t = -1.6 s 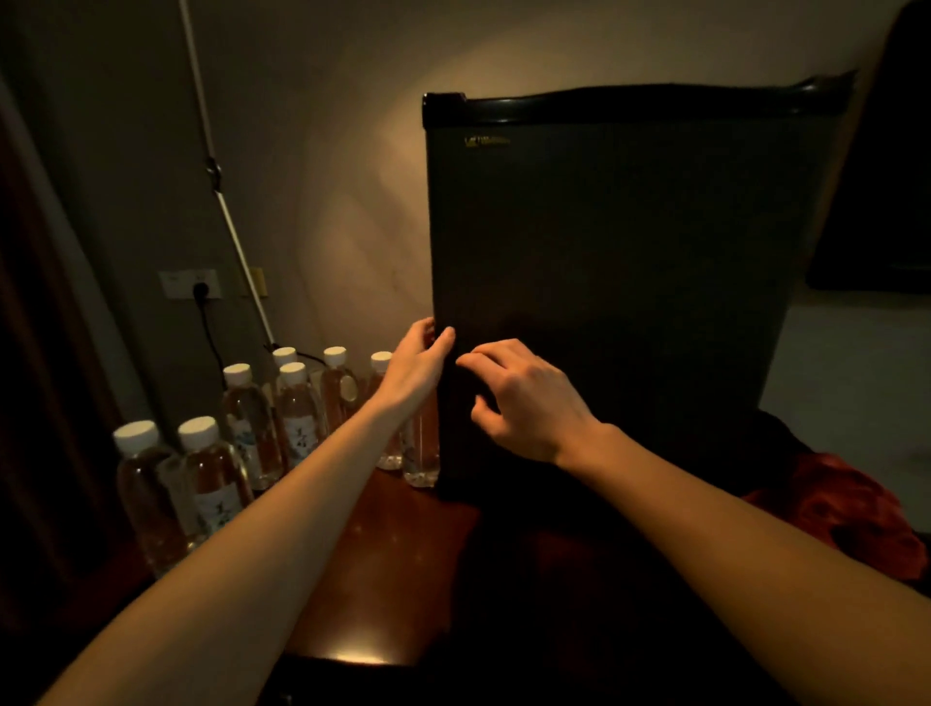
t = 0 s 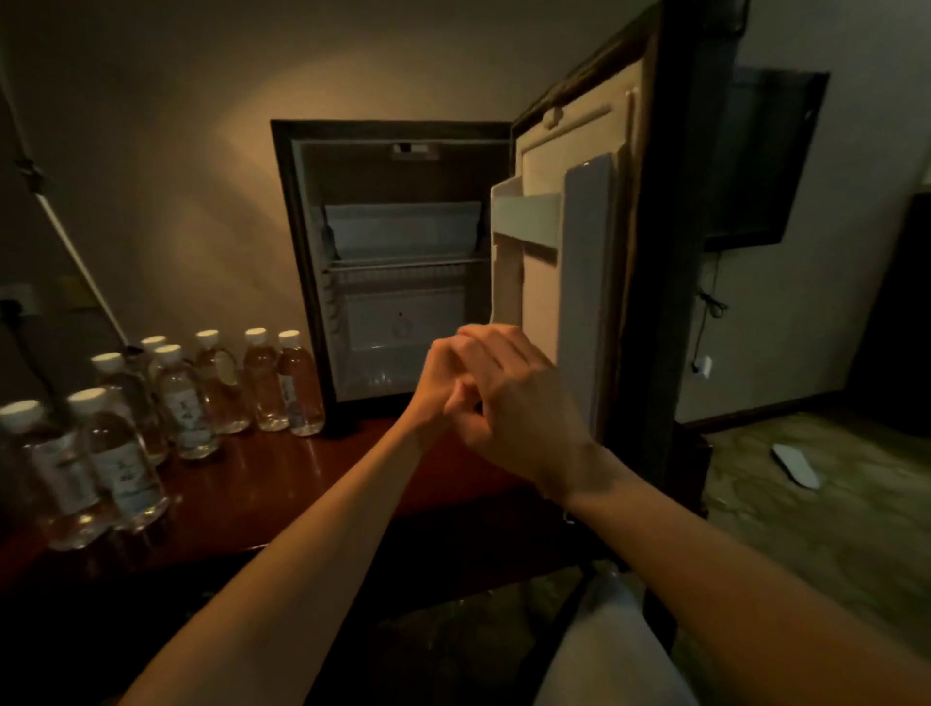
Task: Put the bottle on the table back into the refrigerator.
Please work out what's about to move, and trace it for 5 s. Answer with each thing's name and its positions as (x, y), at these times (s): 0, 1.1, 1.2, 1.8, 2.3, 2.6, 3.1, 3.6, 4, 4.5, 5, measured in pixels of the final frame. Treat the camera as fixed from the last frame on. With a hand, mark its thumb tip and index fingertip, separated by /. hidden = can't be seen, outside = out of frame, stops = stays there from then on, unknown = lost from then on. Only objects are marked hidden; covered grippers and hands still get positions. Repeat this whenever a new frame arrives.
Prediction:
black mini refrigerator door: (611, 277) (684, 280) (682, 277) (473, 329) stops
clear white-capped water bottle: (300, 383) (300, 383) (300, 383) (300, 383) (300, 383) (298, 378) (325, 374) (397, 337) (373, 322) (358, 316) (358, 311)
left hand: (494, 359)/(506, 369) (582, 417)/(592, 375) (568, 413)/(577, 371) (348, 412)/(345, 380) (277, 387)/(255, 362) (272, 389)/(251, 365) (307, 383)/(286, 359) (361, 366)/(353, 348) (367, 372)/(359, 364) (326, 374)/(318, 380) (224, 397)/(182, 379)
right hand: (460, 388)/(454, 344) (605, 403)/(612, 384) (597, 400)/(602, 385) (388, 397)/(388, 372) (282, 375)/(304, 341) (277, 376)/(303, 352) (307, 372)/(332, 345) (381, 331)/(402, 306) (361, 320)/(378, 299) (348, 314)/(371, 308) (253, 367)/(276, 326)

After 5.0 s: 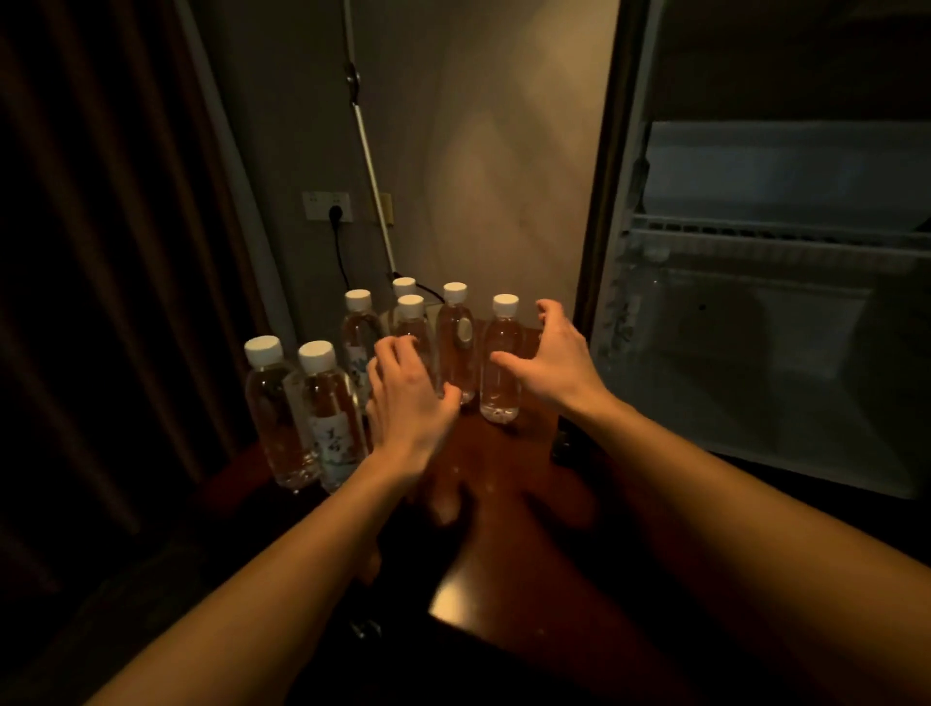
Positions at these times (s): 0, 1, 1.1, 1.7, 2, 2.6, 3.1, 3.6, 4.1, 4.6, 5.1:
clear white-capped water bottle: (502, 360) (573, 388) (616, 392) (653, 330) (646, 312) (646, 304) stops
clear white-capped water bottle: (415, 346) (457, 386) (484, 393) (602, 375) (622, 368) (661, 340) (645, 328) stops
clear white-capped water bottle: (332, 416) (332, 416) (332, 416) (332, 416) (332, 416) (332, 416) (332, 416) (332, 416) (332, 416) (333, 424) (496, 409)
clear white-capped water bottle: (281, 413) (281, 413) (281, 413) (281, 413) (281, 413) (281, 413) (281, 413) (281, 413) (281, 413) (281, 418) (418, 413)
left hand: (450, 381)/(414, 344) (481, 388)/(442, 345) (514, 393)/(468, 349) (648, 371)/(596, 332) (662, 369)/(621, 326) (699, 350)/(658, 302) (666, 343)/(638, 275) (612, 398)/(599, 381) (368, 411)/(358, 401) (309, 433)/(264, 367) (457, 419)/(409, 350)
right hand: (491, 354)/(535, 301) (550, 376)/(585, 325) (592, 378)/(631, 326) (640, 332)/(664, 293) (635, 318)/(662, 281) (678, 381)/(672, 342) (660, 365)/(658, 347) (631, 411)/(644, 398) (428, 432)/(449, 393) (306, 438)/(329, 372) (466, 404)/(501, 354)

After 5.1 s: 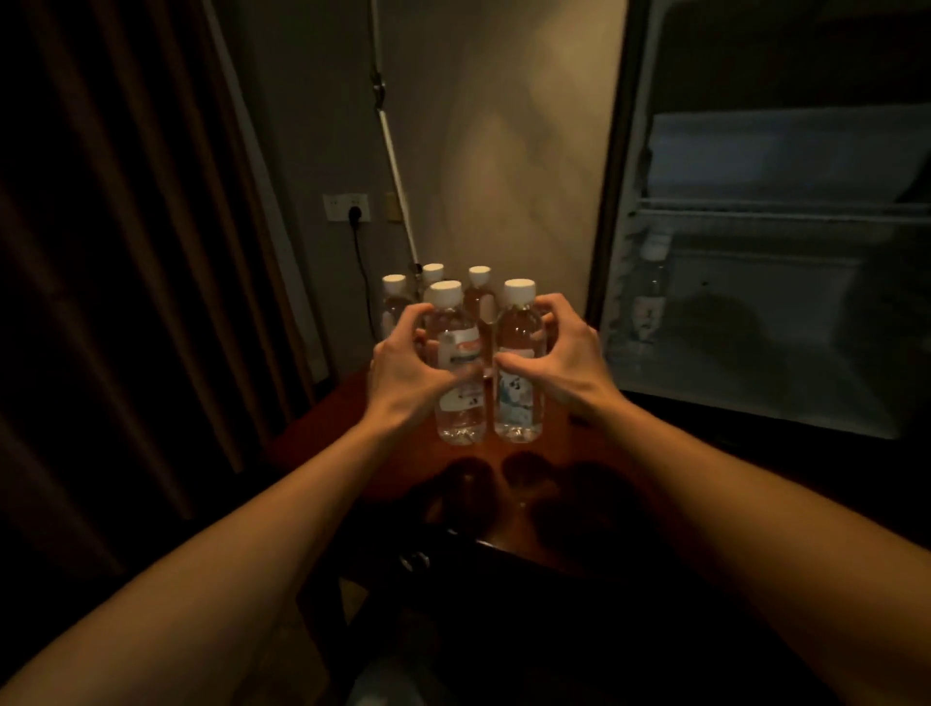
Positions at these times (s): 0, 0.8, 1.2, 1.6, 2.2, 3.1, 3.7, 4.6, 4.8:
clear white-capped water bottle: (519, 362) (733, 302) (709, 277) (698, 276) (679, 272) hidden hidden hidden hidden
clear white-capped water bottle: (455, 364) (708, 310) (711, 292) (694, 287) (689, 285) (695, 291) stops
clear white-capped water bottle: (396, 317) (396, 317) (396, 317) (396, 317) (396, 317) (396, 317) (397, 328) (549, 344) (642, 345)
clear white-capped water bottle: (482, 316) (482, 316) (482, 316) (482, 316) (482, 316) (482, 316) (476, 320) (614, 348) (718, 335)
left hand: (489, 367)/(446, 313) (733, 315)/(698, 269) (708, 318)/(711, 258) (687, 353)/(701, 313) (693, 347)/(692, 330) (523, 390)/(509, 374) (416, 347)/(372, 310) (586, 353)/(542, 311) (679, 359)/(633, 315)
right hand: (495, 356)/(523, 314) (722, 295)/(750, 262) (703, 281)/(715, 252) (693, 294)/(707, 273) (693, 323)/(694, 314) (544, 364)/(554, 344) (451, 323)/(487, 282) (588, 339)/(626, 305) (689, 332)/(734, 292)

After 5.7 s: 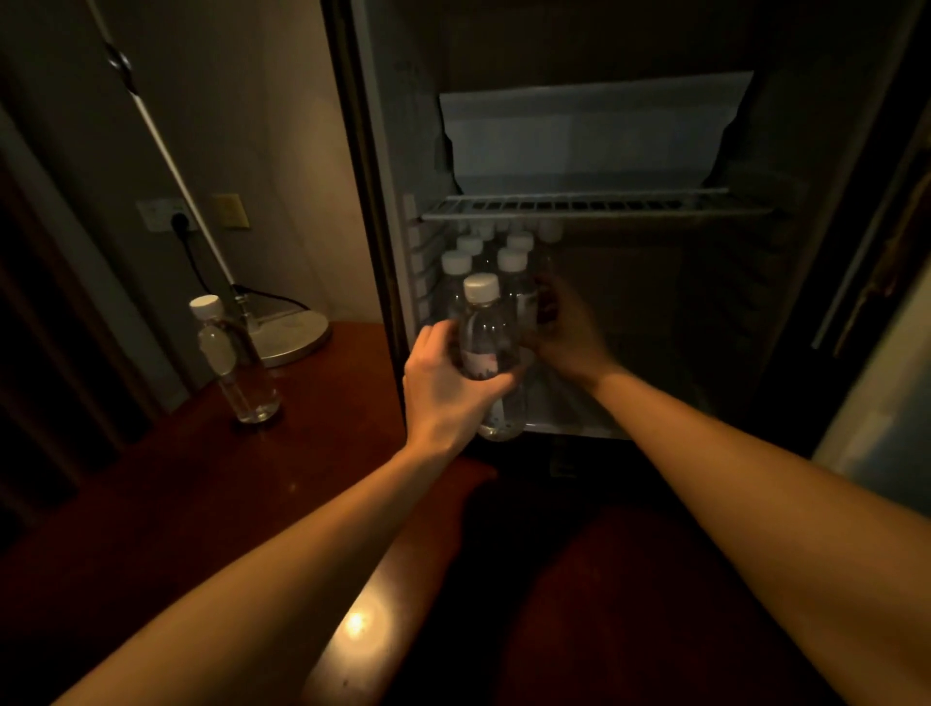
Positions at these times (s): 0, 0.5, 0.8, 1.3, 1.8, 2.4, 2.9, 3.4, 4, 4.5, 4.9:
clear white-capped water bottle: (490, 358) (556, 354) (596, 324) (586, 297) (569, 285) (570, 275) stops
clear white-capped water bottle: (548, 291) (538, 267) stops
clear white-capped water bottle: (234, 361) (234, 361) (234, 361) (234, 361) (234, 361) (234, 361) (234, 361) (233, 358) (321, 402) (552, 379) (587, 332)
left hand: (521, 370)/(477, 331) (593, 367)/(545, 315) (585, 337)/(586, 294) (598, 363)/(579, 312) (596, 366)/(585, 327) (485, 446)/(483, 400) (249, 442)/(239, 404) (207, 414)/(195, 392) (293, 432)/(280, 395) (510, 439)/(497, 398) (567, 408)/(559, 365)
right hand: (500, 337)/(526, 285) (592, 298)/(582, 302) (586, 330)/(603, 313) (581, 300)/(591, 280) (560, 305)/(572, 283) (546, 416)/(575, 370) (272, 415)/(303, 377) (199, 379)/(235, 325) (296, 419)/(324, 361) (526, 391)/(569, 334) (568, 343)/(606, 299)

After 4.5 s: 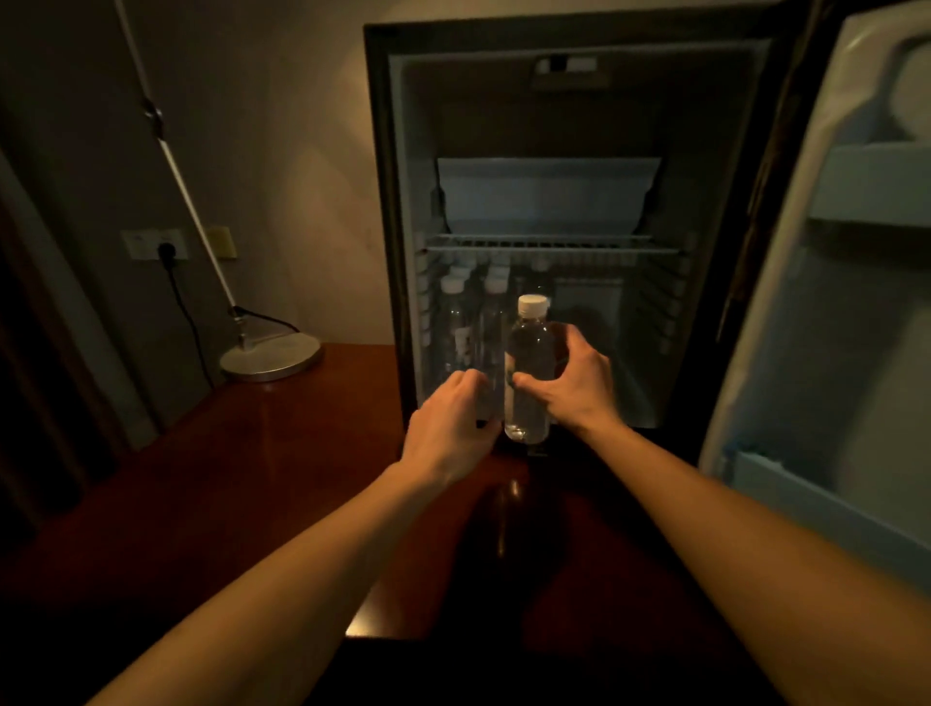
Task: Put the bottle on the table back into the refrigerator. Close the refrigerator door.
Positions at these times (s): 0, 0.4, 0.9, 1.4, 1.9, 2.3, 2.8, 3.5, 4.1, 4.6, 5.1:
black mini refrigerator door: (836, 306) (836, 306) (836, 306) (836, 306) (836, 306) (836, 306) outside outside (608, 283) (568, 261) (575, 247)
clear white-capped water bottle: (529, 370) (552, 340) (535, 325) (537, 333) (537, 333) (537, 333) (537, 333) (537, 333) hidden hidden hidden
left hand: (500, 414)/(488, 384) (540, 396)/(532, 363) (534, 384)/(527, 364) (523, 404)/(511, 384) (591, 454)/(586, 411) (867, 546)/(858, 476) outside outside (416, 498)/(451, 512) (412, 485)/(362, 399) (446, 462)/(437, 398)
right hand: (511, 378)/(541, 336) (538, 348)/(566, 315) (526, 336)/(543, 313) (543, 377)/(567, 352) (609, 444)/(613, 407) (886, 505)/(896, 446) outside outside outside/(491, 640) (509, 520)/(487, 430) (495, 468)/(496, 404)

